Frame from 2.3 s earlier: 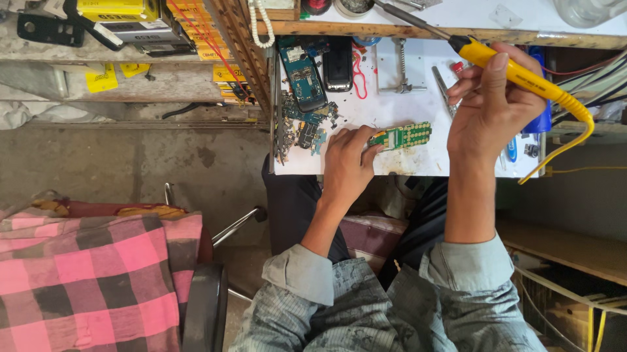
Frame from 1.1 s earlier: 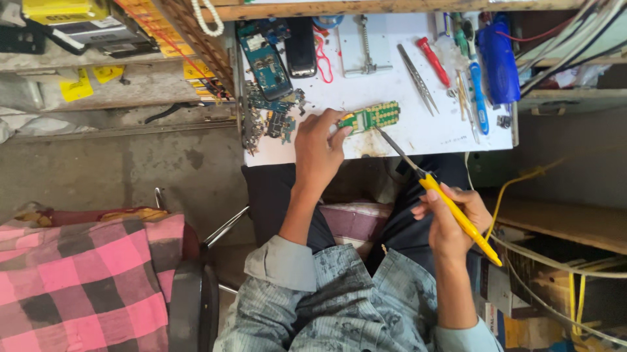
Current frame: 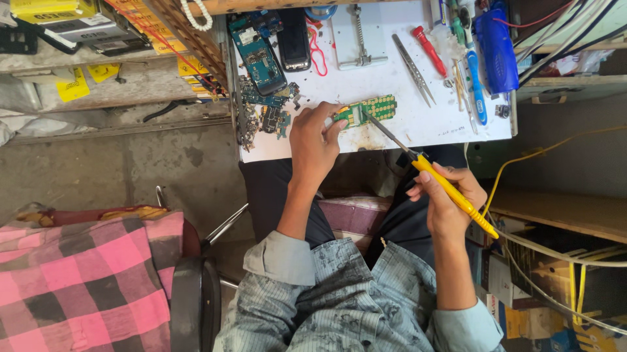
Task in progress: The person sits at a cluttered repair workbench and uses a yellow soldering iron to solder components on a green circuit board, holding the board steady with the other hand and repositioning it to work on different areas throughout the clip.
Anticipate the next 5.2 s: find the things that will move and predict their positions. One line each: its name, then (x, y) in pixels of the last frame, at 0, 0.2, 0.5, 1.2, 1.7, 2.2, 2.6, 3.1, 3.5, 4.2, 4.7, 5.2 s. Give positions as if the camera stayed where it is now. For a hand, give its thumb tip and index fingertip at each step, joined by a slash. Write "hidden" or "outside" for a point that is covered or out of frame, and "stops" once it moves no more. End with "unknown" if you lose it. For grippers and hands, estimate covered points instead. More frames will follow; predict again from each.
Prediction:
yellow soldering iron: (432, 175) (431, 173) (427, 173) (429, 167) (431, 164) (431, 174) (429, 180) (439, 179) (438, 181) (429, 192) (426, 191) (419, 191)
left hand: (345, 123)/(340, 107) (345, 124)/(340, 109) (343, 124)/(338, 108) (346, 120)/(339, 104) (346, 121)/(340, 106) (344, 123)/(338, 107) (343, 124)/(337, 108) (345, 127)/(342, 108) (357, 119)/(345, 120) (359, 115)/(354, 115) (355, 120)/(352, 106) (361, 113)/(357, 107)
right hand: (426, 175)/(434, 170) (424, 172)/(433, 166) (421, 174)/(429, 168) (425, 170)/(433, 163) (427, 168)/(436, 161) (426, 177)/(434, 169) (425, 183)/(433, 176) (441, 179)/(445, 175) (447, 183)/(448, 181) (438, 193)/(440, 193) (433, 191)/(435, 190) (426, 190)/(426, 189)

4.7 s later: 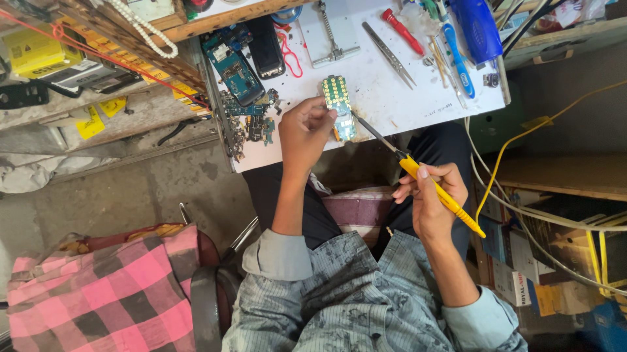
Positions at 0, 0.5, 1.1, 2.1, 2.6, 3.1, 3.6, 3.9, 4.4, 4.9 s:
yellow soldering iron: (416, 173) (410, 174) (409, 174) (398, 180) (393, 186) (393, 191) (394, 188) (395, 190) stops
green circuit board: (340, 108) (340, 116) (332, 112) (325, 120) (325, 121) stops
left hand: (335, 113)/(331, 99) (338, 105)/(335, 99) (331, 95)/(323, 98) (322, 105)/(316, 107) (321, 107)/(315, 108) stops
right hand: (424, 171)/(426, 171) (417, 172)/(418, 170) (416, 173)/(417, 174) (403, 179)/(405, 179) (394, 182)/(398, 187) (393, 186)/(397, 193) (394, 185)/(398, 189) (396, 187)/(400, 191) (394, 187)/(399, 192) (391, 191)/(395, 195)

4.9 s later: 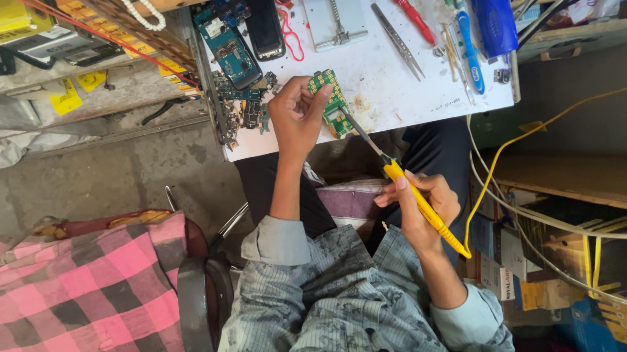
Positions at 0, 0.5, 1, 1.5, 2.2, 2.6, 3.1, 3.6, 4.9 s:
right hand: (402, 178)/(407, 183) (401, 180)/(405, 184) (398, 178)/(403, 183) (396, 179)/(401, 183) (393, 180)/(398, 185) (394, 181)/(399, 184) (393, 184)/(398, 187) stops

